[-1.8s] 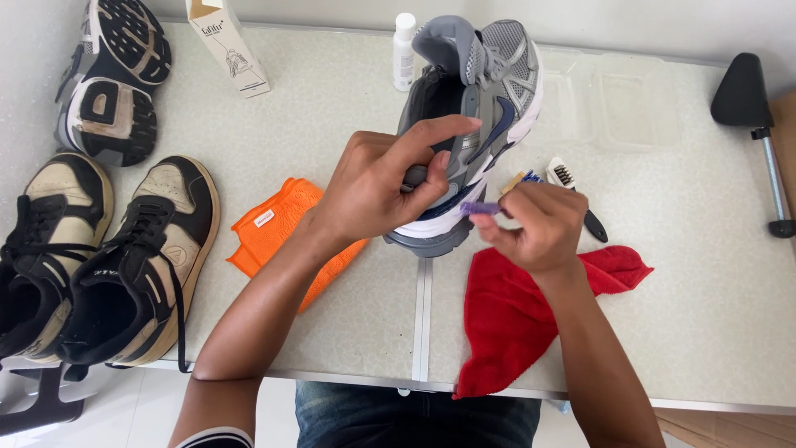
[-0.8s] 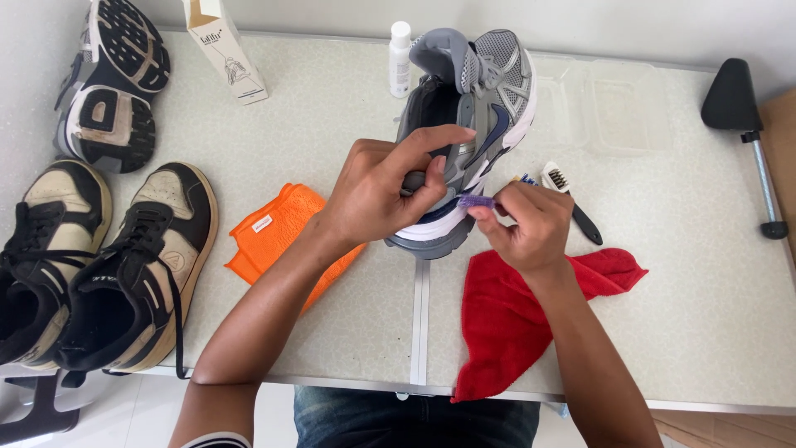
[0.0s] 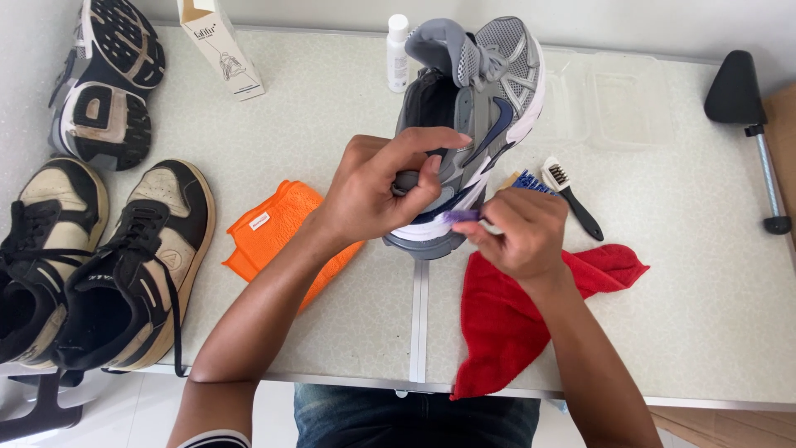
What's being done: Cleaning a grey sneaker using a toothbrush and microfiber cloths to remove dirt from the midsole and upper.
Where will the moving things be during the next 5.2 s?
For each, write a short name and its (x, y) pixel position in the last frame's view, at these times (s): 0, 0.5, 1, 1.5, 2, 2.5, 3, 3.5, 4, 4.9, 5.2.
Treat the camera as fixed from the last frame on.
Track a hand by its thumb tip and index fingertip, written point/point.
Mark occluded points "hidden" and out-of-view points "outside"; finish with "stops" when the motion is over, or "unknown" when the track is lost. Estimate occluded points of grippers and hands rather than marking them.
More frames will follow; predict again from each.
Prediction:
grey sneaker with navy swoosh: (470, 127) (472, 135) (455, 135) (440, 133) (444, 133) (439, 140) (442, 143) (440, 142) stops
purple toothbrush: (474, 217) (454, 238) (578, 99) (542, 103) (546, 104) (598, 110) (597, 113) (596, 115) (596, 112) (562, 123) (555, 132)
left hand: (436, 158)/(459, 142) (424, 153)/(453, 127) (386, 148)/(418, 109) (386, 146)/(412, 109) (390, 149)/(416, 111) (392, 148)/(422, 116) (399, 150)/(426, 121) (400, 150)/(426, 119) (401, 152)/(428, 122) (396, 145)/(425, 111) (397, 145)/(424, 111)
right hand: (455, 226)/(501, 233) (432, 248)/(465, 247) (592, 108)/(586, 97) (554, 106)/(536, 103) (558, 109)/(546, 103) (530, 114)/(568, 128) (558, 116)/(570, 133) (547, 114)/(568, 129) (528, 111)/(568, 131) (569, 141)/(565, 115) (571, 155)/(556, 129)

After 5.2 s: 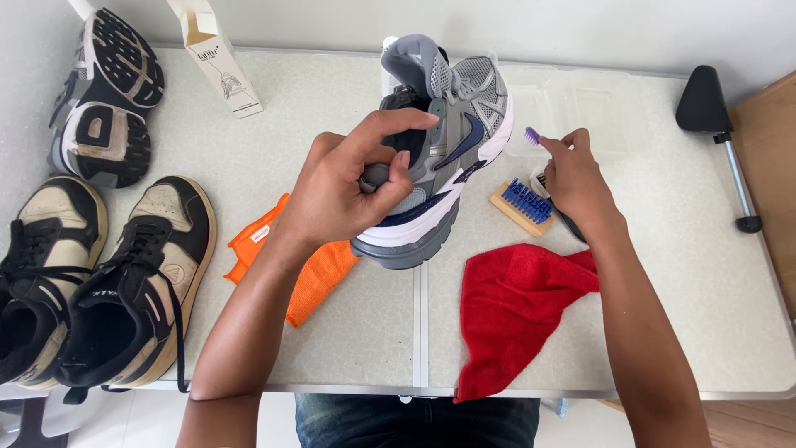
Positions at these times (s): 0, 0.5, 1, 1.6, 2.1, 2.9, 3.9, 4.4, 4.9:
grey sneaker with navy swoosh: (442, 147) (445, 147) (449, 148) (448, 144) (450, 138) (460, 146) (466, 147) (465, 154) (453, 144)
purple toothbrush: (540, 142) (551, 145) (569, 144) (560, 151) (472, 232) (492, 202) (494, 206) (484, 212) (437, 239)
left hand: (401, 156)/(426, 124) (404, 156)/(429, 124) (407, 154)/(431, 124) (404, 147)/(422, 117) (403, 152)/(430, 119) (417, 161)/(443, 133) (414, 157)/(440, 134) (409, 152)/(428, 131) (423, 158)/(446, 132)
right hand: (556, 163)/(540, 139) (557, 162)/(547, 138) (571, 155)/(568, 126) (561, 167)/(565, 145) (463, 229)/(455, 220) (494, 208)/(486, 204) (496, 219)/(489, 216) (494, 226)/(486, 216) (456, 255)/(442, 250)

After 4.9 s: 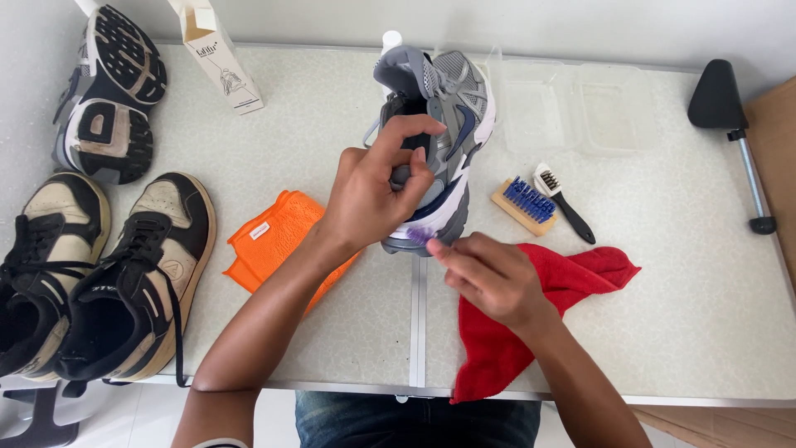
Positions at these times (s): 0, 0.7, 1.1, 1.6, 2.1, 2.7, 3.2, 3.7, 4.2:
grey sneaker with navy swoosh: (445, 143) (429, 138) (438, 136) (441, 137) (426, 132) (436, 118) (449, 138) (455, 118) (441, 120)
purple toothbrush: (429, 240) (445, 224) (464, 211) (523, 230) (530, 275) stops
orange microfiber cloth: (284, 245) (284, 245) (284, 245) (284, 245) (284, 245) (405, 283) (500, 136) (482, 167) (455, 210)
left hand: (415, 157)/(438, 131) (412, 151)/(433, 122) (414, 150)/(437, 118) (398, 145)/(422, 110) (387, 131)/(399, 99) (369, 135)/(390, 98) (398, 157)/(420, 128) (407, 155)/(431, 122) (411, 143)/(417, 111)
right hand: (450, 256)/(435, 251) (460, 242)/(442, 232) (474, 230)/(456, 217) (528, 243)/(521, 218) (413, 287)/(409, 266) (432, 256)/(426, 232) (488, 199)/(504, 141) (461, 245)/(452, 202) (421, 285)/(403, 256)

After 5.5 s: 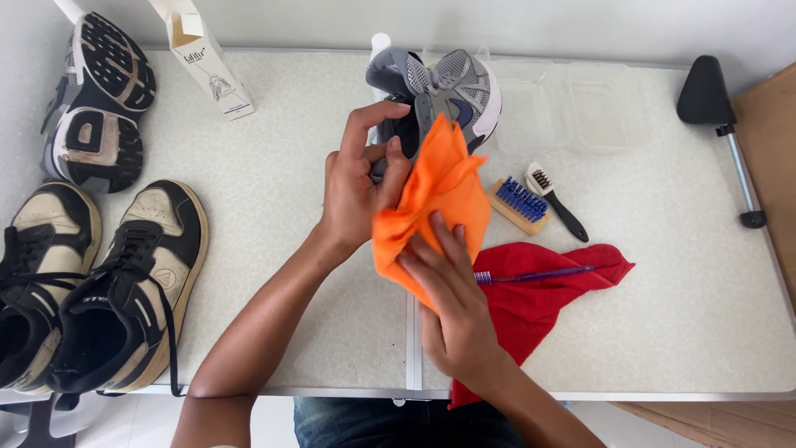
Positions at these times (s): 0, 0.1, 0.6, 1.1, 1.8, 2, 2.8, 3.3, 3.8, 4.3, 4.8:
grey sneaker with navy swoosh: (435, 106) (433, 110) (428, 131) (425, 100) (396, 112) (392, 109) (400, 117) (472, 157) (482, 166) (487, 153) (462, 124)
orange microfiber cloth: (435, 205) (430, 214) (572, 172) (440, 186) (512, 208) (489, 241) (462, 204) (506, 202) (531, 193) (552, 180) (502, 167)
left hand: (388, 146)/(403, 112) (387, 145)/(400, 113) (376, 140)/(391, 105) (373, 135)/(390, 104) (338, 108)/(341, 78) (334, 106)/(334, 77) (346, 115)/(352, 85) (402, 156)/(421, 129) (440, 218)/(447, 189) (438, 216)/(458, 190) (439, 202)/(449, 169)
right hand: (429, 285)/(398, 256) (459, 290)/(424, 255) (593, 205)/(619, 166) (441, 258)/(412, 227) (556, 180)/(534, 157) (501, 212)/(509, 189) (483, 208)/(485, 179) (511, 187)/(496, 166) (524, 190)/(515, 171) (550, 189)/(568, 164) (494, 217)/(478, 190)

